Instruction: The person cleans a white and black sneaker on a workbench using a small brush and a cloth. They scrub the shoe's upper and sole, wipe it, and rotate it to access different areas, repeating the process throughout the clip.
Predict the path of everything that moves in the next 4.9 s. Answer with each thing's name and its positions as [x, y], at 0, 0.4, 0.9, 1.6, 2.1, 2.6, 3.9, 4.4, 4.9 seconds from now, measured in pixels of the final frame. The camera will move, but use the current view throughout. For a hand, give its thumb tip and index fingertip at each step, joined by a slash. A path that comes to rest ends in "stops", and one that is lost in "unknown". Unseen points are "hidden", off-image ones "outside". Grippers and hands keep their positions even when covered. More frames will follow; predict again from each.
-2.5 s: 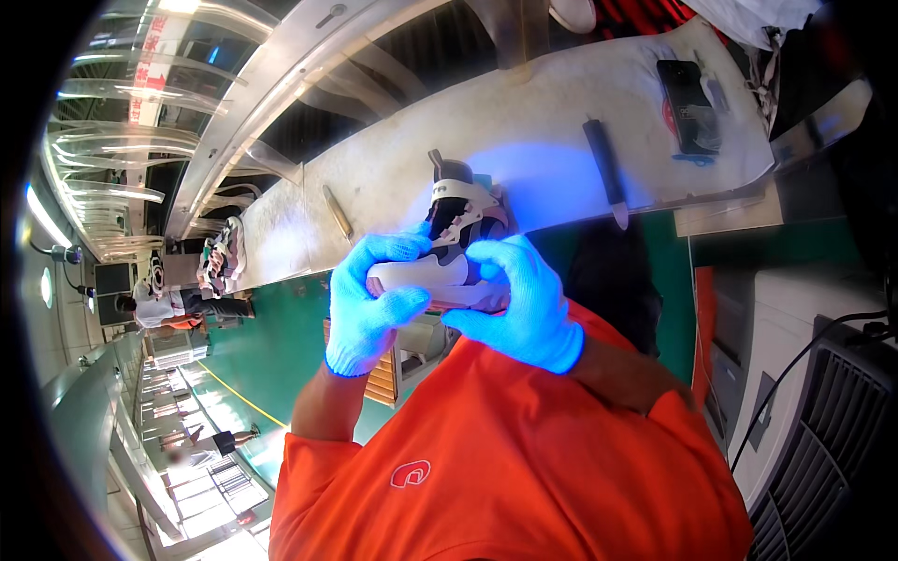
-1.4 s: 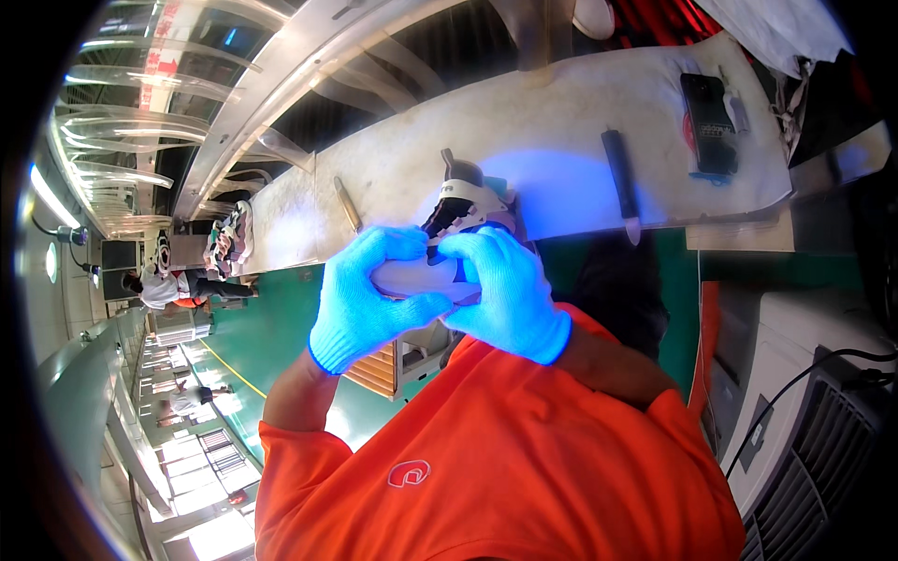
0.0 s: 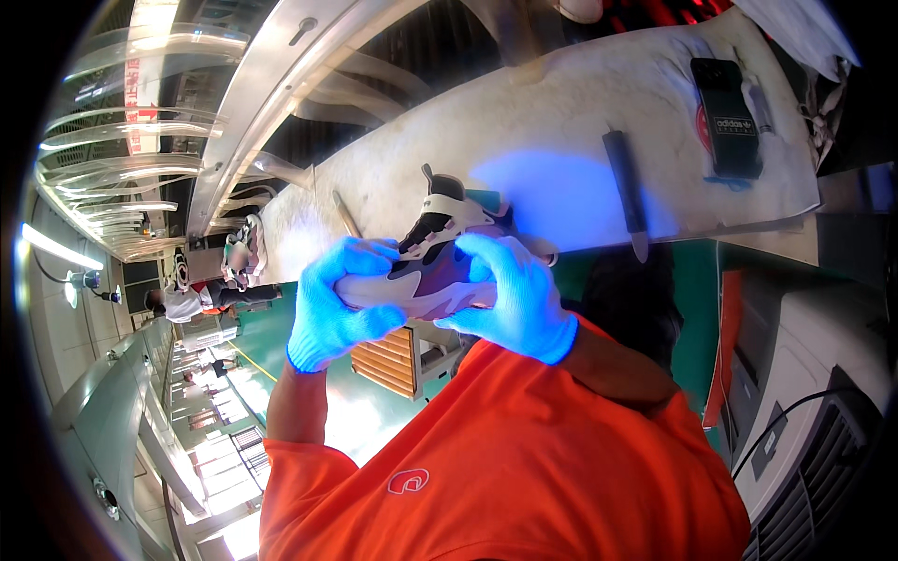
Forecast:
white, black and mauve sneaker: [438, 258] [431, 236] [439, 247] [446, 242] [433, 241] [435, 231] [499, 279] [416, 306] [451, 293]
left hand: [405, 320]/[380, 275] [423, 296]/[401, 248] [415, 315]/[412, 233] [398, 304]/[406, 230] [410, 289]/[399, 221] [449, 253]/[415, 226] [523, 330]/[501, 293] [456, 391]/[417, 371] [467, 384]/[446, 361]
right hand: [445, 317]/[462, 245] [413, 303]/[417, 240] [439, 298]/[466, 224] [464, 288]/[488, 263] [444, 283]/[460, 206] [436, 278]/[442, 203] [475, 368]/[459, 290] [384, 391]/[398, 330] [450, 392]/[429, 343]

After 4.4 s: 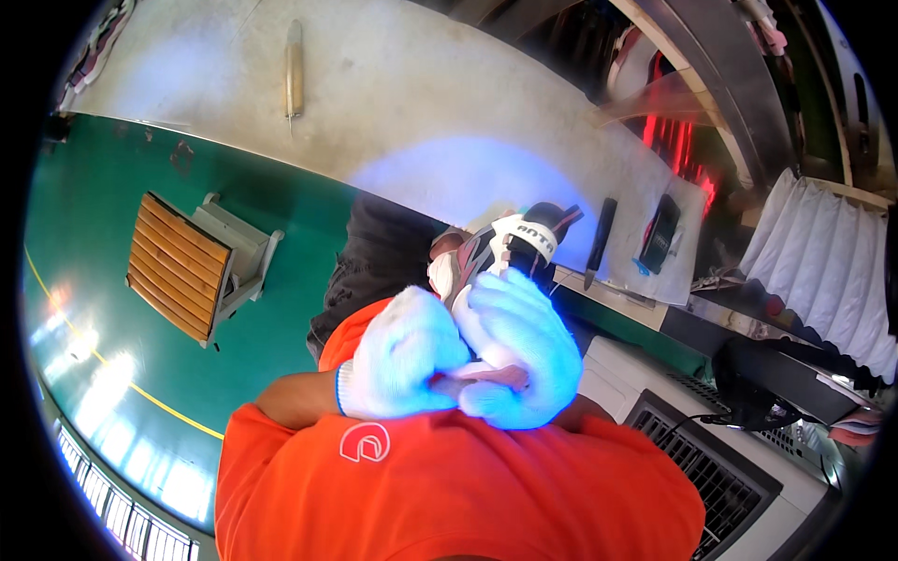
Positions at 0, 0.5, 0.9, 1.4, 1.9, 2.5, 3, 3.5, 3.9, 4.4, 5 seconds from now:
white, black and mauve sneaker: [494, 280] [531, 279] [540, 283] [530, 293] [540, 288] [513, 206] [505, 207] [509, 209] [527, 206] [497, 204] [547, 179]
left hand: [475, 382]/[460, 361] [499, 375]/[510, 352] [524, 381]/[528, 344] [515, 344]/[516, 276] [529, 343]/[510, 311] [501, 263]/[512, 235] [469, 246]/[485, 215] [482, 253]/[495, 221] [500, 254]/[514, 204] [470, 163]/[471, 142] [547, 231]/[587, 151]
right hand: [446, 395]/[489, 310] [500, 386]/[521, 333] [524, 392]/[549, 348] [522, 371]/[562, 319] [539, 370]/[580, 316] [504, 280]/[525, 221] [518, 267]/[537, 213] [517, 271]/[530, 216] [532, 256]/[539, 216] [554, 225]/[567, 199] [592, 164]/[548, 142]

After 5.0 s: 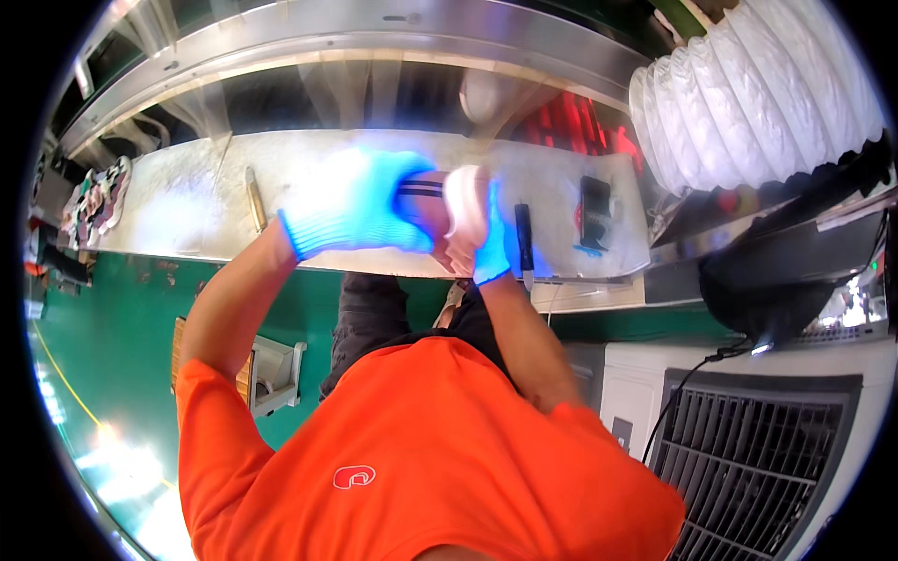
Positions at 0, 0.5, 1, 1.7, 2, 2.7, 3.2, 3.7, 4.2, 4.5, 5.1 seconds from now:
white, black and mauve sneaker: [442, 210] [460, 199] [478, 217] [483, 240] [493, 240] [530, 254] [505, 283] [457, 250] [389, 243] [373, 243] [372, 246]
black-handled knife: [525, 241] [525, 241] [525, 241] [525, 241] [525, 241] [525, 241] [525, 241] [525, 241] [499, 218] [436, 234] [420, 232]
left hand: [420, 240]/[429, 171] [463, 223]/[455, 164] [469, 253]/[458, 185] [454, 277]/[465, 197] [461, 278]/[470, 200] [500, 284]/[513, 235] [504, 341]/[506, 284] [436, 315]/[412, 165] [362, 305]/[352, 204] [365, 309]/[348, 210] [376, 310]/[352, 211]
right hand: [495, 184]/[454, 185] [486, 210]/[497, 142] [550, 285]/[530, 169] [527, 284]/[506, 199] [519, 267]/[520, 197] [539, 263]/[559, 203] [552, 301]/[546, 252] [508, 309]/[525, 241] [487, 218]/[483, 226] [481, 160]/[460, 177] [483, 160]/[453, 183]

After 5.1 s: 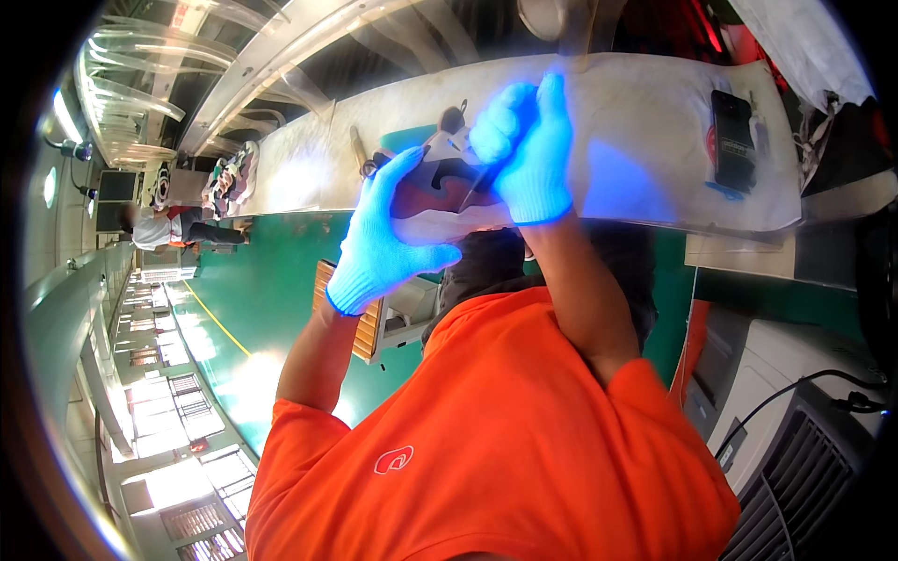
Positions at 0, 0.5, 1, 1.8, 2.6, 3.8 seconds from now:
white, black and mauve sneaker: [442, 185] [448, 187] [469, 187] [482, 170] [522, 154] [536, 162]
black-handled knife: [491, 165] [499, 169] hidden hidden [621, 111] [603, 117]
left hand: [450, 251]/[416, 152] [449, 243]/[417, 159] [479, 247]/[423, 162] [459, 163]/[443, 138] [458, 185]/[447, 118] [522, 208]/[525, 104]
right hand: [558, 75]/[515, 106] [562, 82]/[520, 108] [511, 214]/[518, 138] [502, 177]/[523, 140] [587, 110]/[596, 127] [649, 73]/[601, 82]

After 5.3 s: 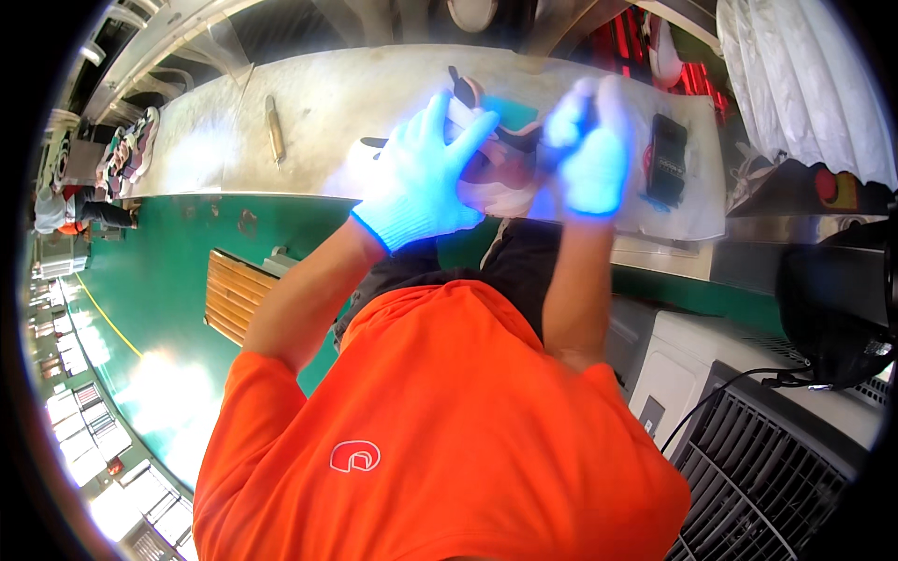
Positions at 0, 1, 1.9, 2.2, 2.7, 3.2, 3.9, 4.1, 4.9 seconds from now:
white, black and mauve sneaker: [484, 161] [469, 158] [462, 162] [463, 165] [457, 187] [429, 206] [454, 139] [457, 139] [480, 141]
black-handled knife: [557, 144] [591, 151] stops
left hand: [469, 205]/[495, 115] [466, 211]/[489, 139] [420, 206]/[424, 121] [439, 206]/[432, 126] [454, 224]/[437, 144] [421, 233]/[428, 181] [362, 90]/[360, 66] [404, 170]/[400, 102] [445, 173]/[427, 120]
right hand: [606, 81]/[576, 90] [480, 216]/[484, 172] [469, 203]/[519, 142] [466, 210]/[506, 152] [481, 237]/[488, 177] [478, 258]/[496, 199] [494, 159]/[520, 135] stops

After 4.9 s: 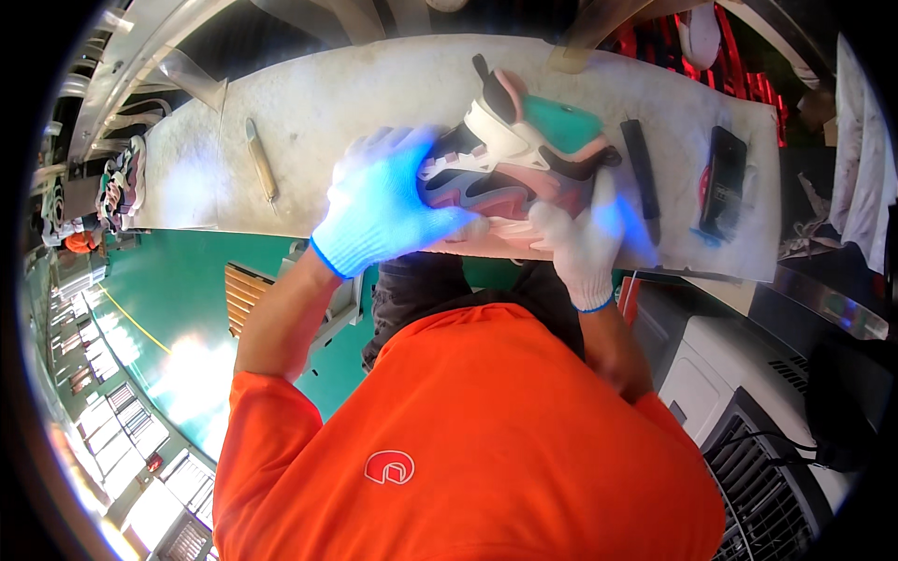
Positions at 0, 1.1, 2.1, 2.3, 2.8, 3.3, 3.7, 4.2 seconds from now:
white, black and mauve sneaker: [508, 171] [507, 112] [453, 200] [460, 254] [455, 262] [472, 264] [457, 150] hidden
left hand: [468, 215]/[440, 142] [471, 159]/[443, 82] [368, 197]/[345, 139] [412, 279]/[367, 175] [404, 271]/[367, 184] [389, 271]/[406, 200] [376, 137]/[366, 106] [414, 174]/[389, 135]
right hand: [530, 200]/[563, 157] [559, 188]/[571, 192] [501, 249]/[523, 168] [512, 268]/[536, 202] unknown

